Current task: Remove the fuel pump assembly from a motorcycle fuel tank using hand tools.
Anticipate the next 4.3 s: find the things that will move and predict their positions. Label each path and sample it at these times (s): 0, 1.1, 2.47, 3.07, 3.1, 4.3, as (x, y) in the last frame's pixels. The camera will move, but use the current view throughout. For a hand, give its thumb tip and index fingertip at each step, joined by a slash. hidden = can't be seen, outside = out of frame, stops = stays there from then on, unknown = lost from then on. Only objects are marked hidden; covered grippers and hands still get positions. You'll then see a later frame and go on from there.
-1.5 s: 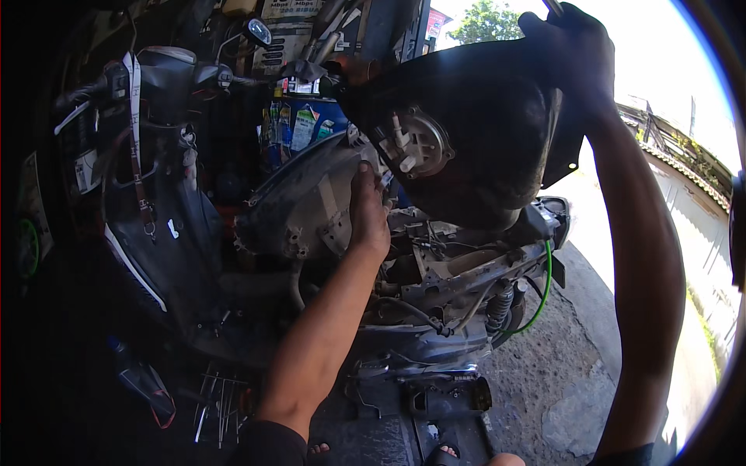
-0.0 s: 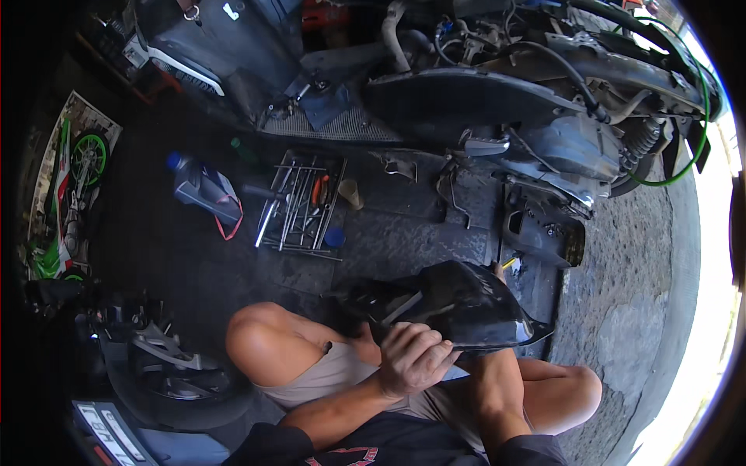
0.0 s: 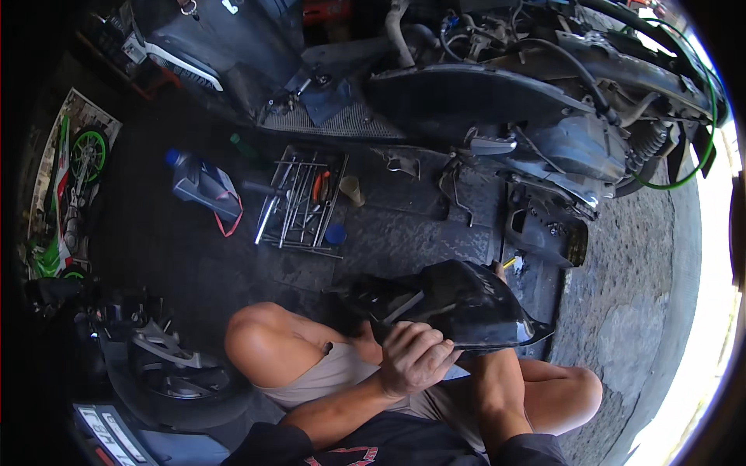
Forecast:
black fuel tank: (455, 308) (433, 292) (445, 286) (447, 289) (446, 287) (434, 278)
yellow-handled screwdriver: (507, 266) (475, 254) hidden (312, 210) stops
round metal fuel cap: (322, 82) (322, 82) (322, 82) (322, 82) (322, 82) (348, 58)
left hand: (456, 345)/(447, 345) (451, 299)/(442, 295) (458, 309)/(449, 303) (471, 290)/(462, 285) (475, 289)/(465, 284) (484, 305)/(489, 279)
right hand: (542, 351)/(532, 344) (465, 256)/(456, 264) (431, 231)/(425, 211) (500, 308)/(489, 284) (500, 303)/(491, 283) (335, 73)/(349, 56)

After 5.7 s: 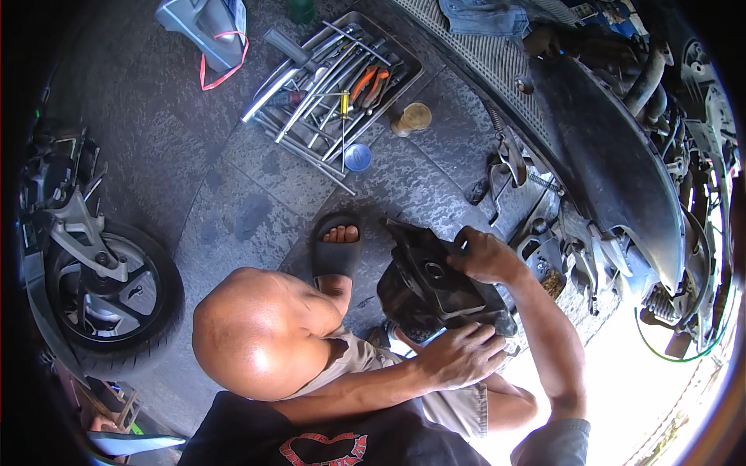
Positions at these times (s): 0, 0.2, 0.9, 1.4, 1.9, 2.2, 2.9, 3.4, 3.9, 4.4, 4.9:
black fuel tank: (437, 285) (433, 286) (430, 287) (432, 288) (432, 288) (431, 288) (438, 293) (439, 296) (442, 294) (442, 298) (448, 301)
round metal fuel cap: (463, 240) (461, 249) (461, 258) (444, 255) (440, 263) (435, 265) (431, 267) (430, 276) (431, 271) hidden hidden
left hand: (486, 358)/(484, 351) (487, 359)/(485, 352) (497, 350)/(497, 332) (499, 348)/(495, 329) (500, 346)/(495, 330) (499, 346)/(495, 329) (499, 345)/(497, 328) (498, 348)/(495, 333) (496, 350)/(498, 336) (501, 353)/(507, 342) (504, 359)/(510, 347)
right hand: (448, 260)/(450, 241) (459, 271)/(459, 245) (460, 271)/(451, 247) (432, 282)/(427, 243) (439, 281)/(420, 250) (447, 281)/(421, 253) (435, 286)/(417, 259) (432, 289)/(416, 268) (427, 278)/(425, 262) (418, 274)/(432, 260) (422, 282)/(439, 270)

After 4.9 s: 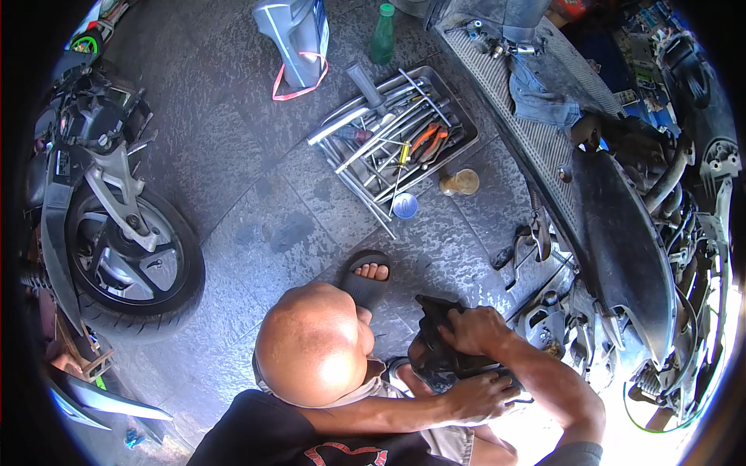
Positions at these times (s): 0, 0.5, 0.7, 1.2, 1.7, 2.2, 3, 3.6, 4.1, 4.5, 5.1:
black fuel tank: (459, 352) (457, 347) (457, 343) (493, 353) (457, 329) (480, 327) (490, 329) (488, 324) stops
yellow-handled screwdriver: (402, 165) (402, 165) (402, 165) (402, 165) (402, 165) (402, 165) (402, 165) (404, 161) (439, 188) (441, 227) (449, 245)
left hand: (498, 412)/(505, 403) (494, 407)/(503, 398) (494, 394)/(499, 386) (478, 348)/(485, 346) (446, 319)/(445, 318) (470, 342)/(468, 342) (236, 422)/(241, 382) (406, 170)/(391, 167) (440, 197)/(426, 192) (443, 242)/(431, 236) (406, 142)/(403, 145)
right hand: (441, 331)/(457, 323) (444, 330)/(460, 320) (495, 313)/(502, 305) (540, 380)/(536, 373) (486, 342)/(472, 332) (512, 325)/(503, 313) (533, 332)/(562, 333) (535, 342)/(562, 341) (536, 347)/(563, 348) (533, 352)/(557, 358) (530, 348)/(550, 352)

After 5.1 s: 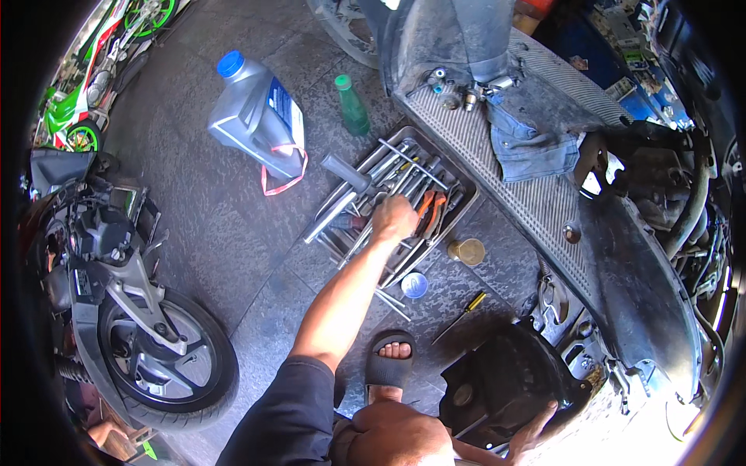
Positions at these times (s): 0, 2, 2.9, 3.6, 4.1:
black fuel tank: (511, 387) (500, 395) (489, 375) (496, 379) (499, 385)
small steel socket wrench: hidden (572, 373) (497, 401) (508, 399) (507, 393)
left hand: (406, 211)/(404, 214) (563, 380)/(561, 369) (530, 330)/(527, 310) (536, 341)/(533, 318) (539, 345)/(537, 322)
right hand: (558, 403)/(581, 398) (555, 399)/(549, 383) (490, 410)/(478, 412) (501, 406)/(490, 409) (510, 399)/(495, 396)

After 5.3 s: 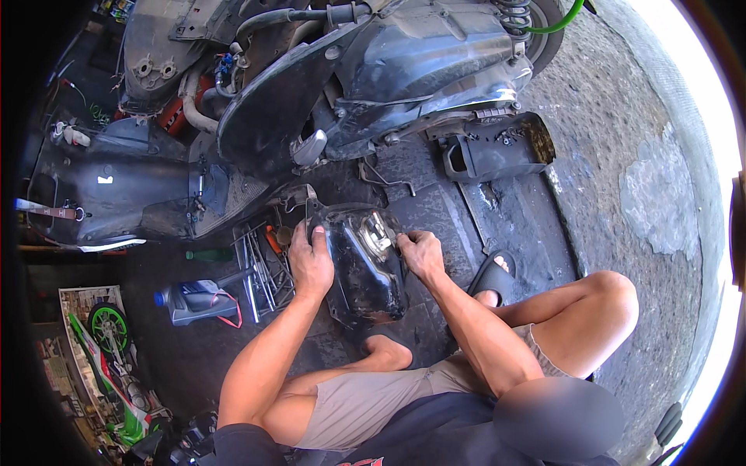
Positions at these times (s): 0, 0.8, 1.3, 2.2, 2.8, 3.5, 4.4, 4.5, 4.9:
small steel socket wrench: (402, 245) (397, 244) (399, 240) (399, 243) (383, 219) (377, 224) (387, 232) stops
right hand: (401, 235)/(404, 243) (396, 236)/(398, 248) (396, 236)/(402, 244) (399, 236)/(400, 244) (384, 214)/(382, 219) (384, 212)/(379, 219) (384, 209)/(387, 220) (384, 210)/(385, 220) (385, 210)/(391, 221)

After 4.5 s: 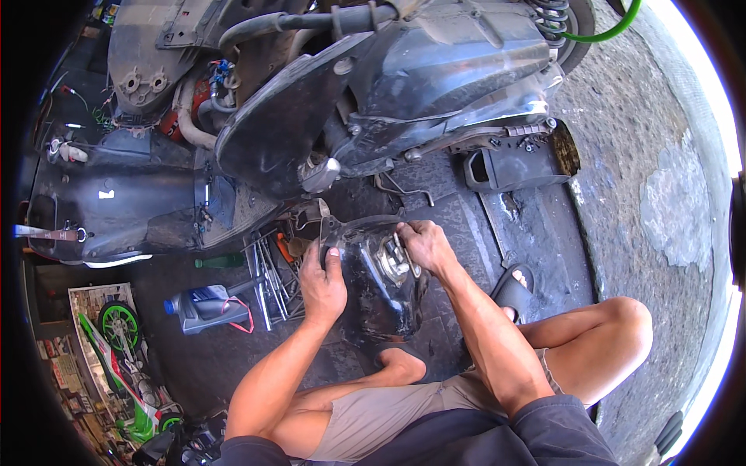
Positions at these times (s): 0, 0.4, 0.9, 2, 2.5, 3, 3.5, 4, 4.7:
black fuel tank: (373, 281) (375, 281) (378, 281) (379, 282) (384, 293) (384, 291) (377, 283) (380, 282) (387, 286)
small steel socket wrench: (404, 249) (403, 245) (406, 247) (420, 258) (434, 247) (436, 244) (429, 243) (424, 248) (430, 279)
left hand: (333, 249)/(330, 239) (335, 250)/(332, 239) (337, 248)/(332, 238) (349, 247)/(344, 234) (364, 247)/(356, 228) (364, 248)/(356, 228) (348, 250)/(341, 233) (347, 249)/(340, 233) (361, 246)/(353, 228)
right hand: (402, 225)/(403, 233) (403, 224)/(409, 234) (403, 223)/(409, 239) (426, 248)/(427, 246) (444, 238)/(441, 260) (450, 245)/(444, 268) (437, 242)/(436, 242) (423, 250)/(421, 240) (422, 238)/(417, 259)

